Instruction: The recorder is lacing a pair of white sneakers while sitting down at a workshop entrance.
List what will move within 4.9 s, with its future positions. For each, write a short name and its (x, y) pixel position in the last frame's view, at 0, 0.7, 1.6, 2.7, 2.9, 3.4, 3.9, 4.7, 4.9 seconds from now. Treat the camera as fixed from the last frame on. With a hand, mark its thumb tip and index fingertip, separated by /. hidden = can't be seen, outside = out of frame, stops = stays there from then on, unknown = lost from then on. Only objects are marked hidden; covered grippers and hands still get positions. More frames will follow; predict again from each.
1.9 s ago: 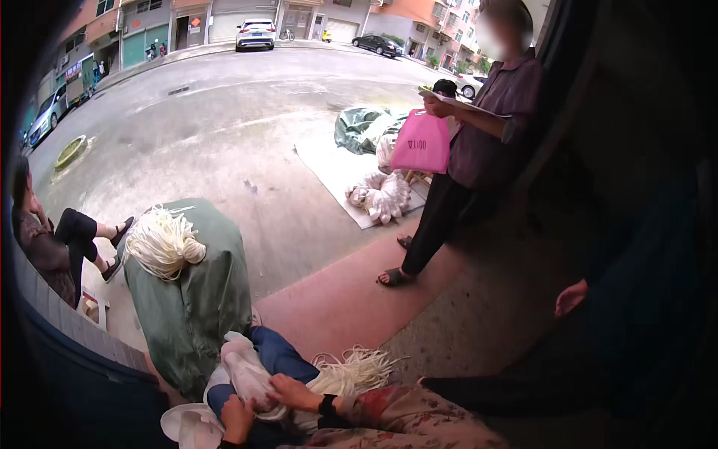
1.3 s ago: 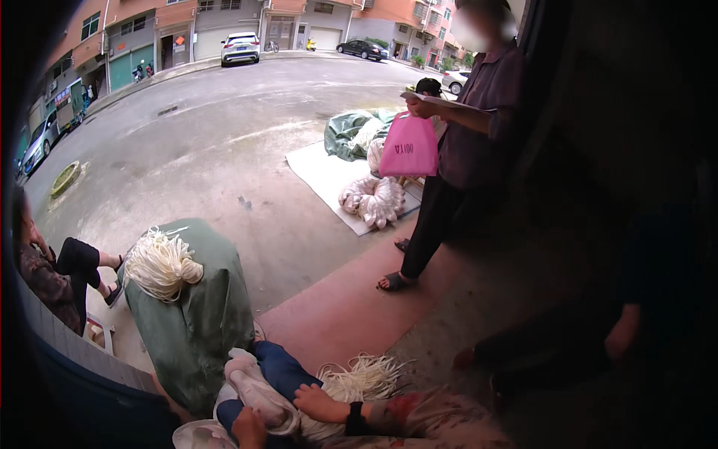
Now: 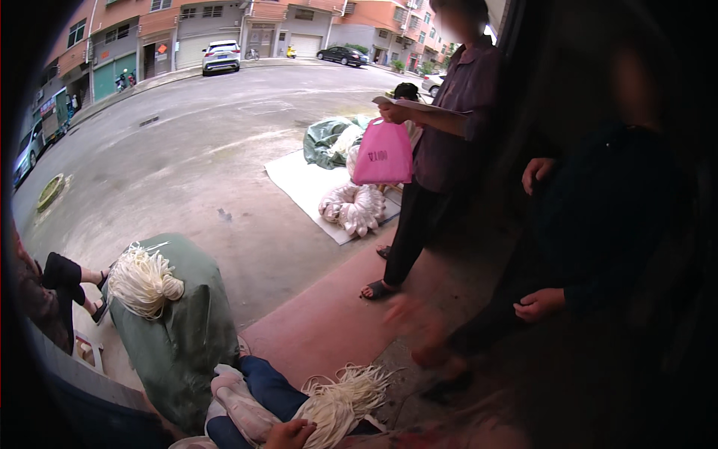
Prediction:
flat white shoelace: hidden (272, 434) (255, 440) (239, 405) (239, 405) (234, 407) (231, 403) (211, 413) (225, 408)
left hand: (307, 428)/(308, 428) (255, 447)/outside (260, 435)/(261, 436) (237, 406)/(231, 409) (236, 406)/(230, 408) (232, 411)/(222, 403) (228, 411)/(225, 406) unknown
right hand: (396, 328)/(385, 311) (288, 419)/(300, 416) (257, 439)/(256, 443) (243, 399)/(247, 399) (241, 398)/(245, 397) (236, 399)/(232, 399) (237, 403)/(230, 396) (418, 250)/(412, 245) (324, 311)/(314, 308)

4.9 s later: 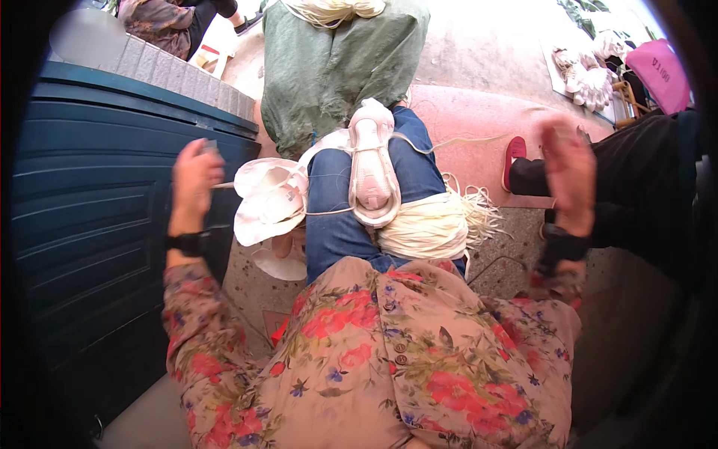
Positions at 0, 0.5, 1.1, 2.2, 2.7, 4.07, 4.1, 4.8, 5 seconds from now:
flat white shoelace: (371, 148) (386, 145) (381, 148) (382, 150) (386, 150) (389, 156) (388, 155) (362, 151) (361, 150)
left hand: (213, 155)/(209, 140) (381, 149)/(380, 152) (376, 148)/(377, 151) (379, 156)/(371, 158) (376, 162)/(374, 160) (353, 139)/(354, 140) (351, 145)/(351, 147) (296, 152)/(294, 160) (274, 142)/(271, 148)
right hand: (563, 138)/(555, 125) (395, 152)/(397, 153) (392, 149)/(391, 149) (388, 160)/(388, 153) (390, 159)/(386, 156) (605, 185)/(600, 178) (571, 166)/(564, 159) (381, 169)/(389, 148) (383, 172)/(390, 153)

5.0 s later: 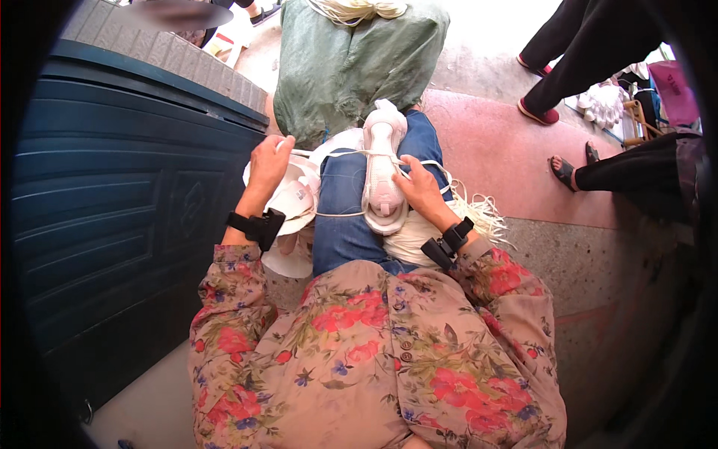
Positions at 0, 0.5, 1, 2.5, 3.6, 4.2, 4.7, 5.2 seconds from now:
flat white shoelace: (376, 154) (376, 156) (382, 157) (399, 164) (388, 166) (418, 131) (443, 110) (485, 124)
left hand: (289, 139)/(285, 145) (358, 159)/(359, 156) (367, 154)/(366, 154) (384, 200)/(394, 183) (375, 175)/(377, 174) (377, 150)/(373, 145) (379, 136)/(383, 126) (396, 150)/(398, 147)
right hand: (396, 177)/(403, 158) (386, 168)/(388, 159) (386, 176)/(385, 172) (407, 207)/(414, 208) (392, 168)/(383, 163) (536, 34)/(492, 20) unknown

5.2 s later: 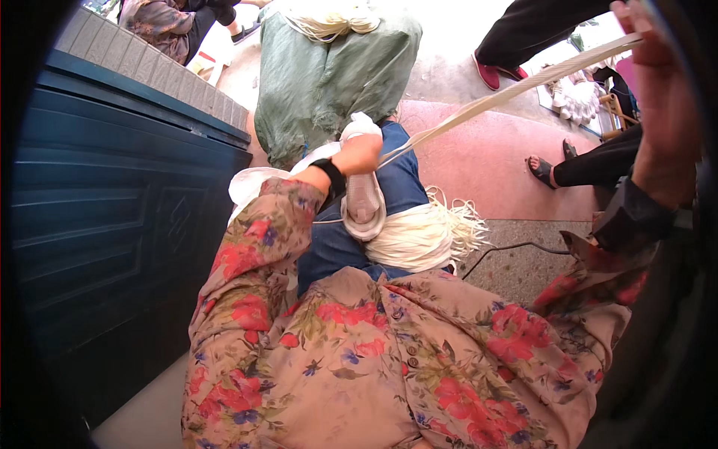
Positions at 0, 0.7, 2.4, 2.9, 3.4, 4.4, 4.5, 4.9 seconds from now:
flat white shoelace: (449, 123) (378, 172) hidden (434, 140) (433, 131) (397, 102) (405, 103) (419, 92)
left hand: (371, 159)/(374, 156) (364, 135)/(363, 134) (330, 184)/(331, 179) (354, 164)/(357, 164) (348, 169)/(347, 169) (361, 156)/(363, 151) (364, 155)/(368, 148) (372, 145)/(375, 142)

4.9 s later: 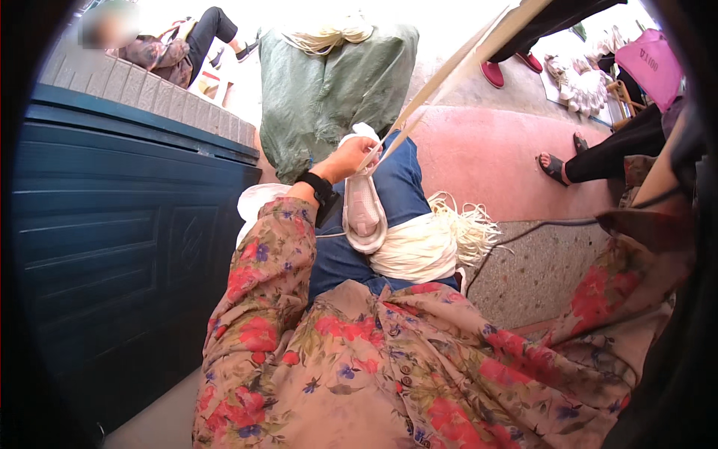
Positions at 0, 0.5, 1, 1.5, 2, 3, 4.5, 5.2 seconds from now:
flat white shoelace: (421, 101) (396, 106) (398, 98) (358, 175) (363, 178) (360, 181) (367, 180) (377, 174)
left hand: (376, 159)/(380, 156) (378, 186)/(381, 155) (407, 145)/(406, 128) (121, 209)/(124, 210) (344, 186)/(349, 192) (340, 187)/(341, 190) (353, 193)/(351, 190) (362, 178)/(359, 171)
right hand: (522, 249)/(520, 253) (535, 238)/(533, 243) (607, 163)/(607, 169) (617, 164)/(617, 163) (390, 200)/(389, 197) (385, 186)/(384, 186) (390, 191)/(389, 188) (380, 198)/(380, 193)

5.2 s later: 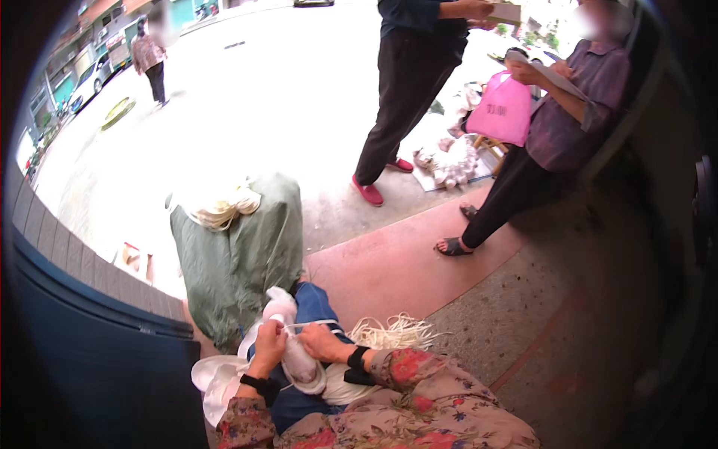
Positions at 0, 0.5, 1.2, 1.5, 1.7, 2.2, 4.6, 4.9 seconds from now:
flat white shoelace: (295, 327) (294, 323) (388, 305) (370, 309) (310, 331) (303, 335) (276, 345) (291, 341)
left hand: (284, 334)/(280, 329) (281, 324)/(276, 312) (300, 332)/(300, 320) (283, 343)/(278, 332) (282, 349)/(277, 342) (274, 351)/(274, 349) (103, 361)/(110, 360) (237, 354)/(242, 352)
right hand: (305, 344)/(303, 340) (296, 342)/(291, 337) (573, 203)/(564, 200) (537, 200)/(534, 196) (382, 254)/(377, 259) (285, 353)/(289, 352) (468, 215)/(466, 221) (328, 335)/(330, 338)

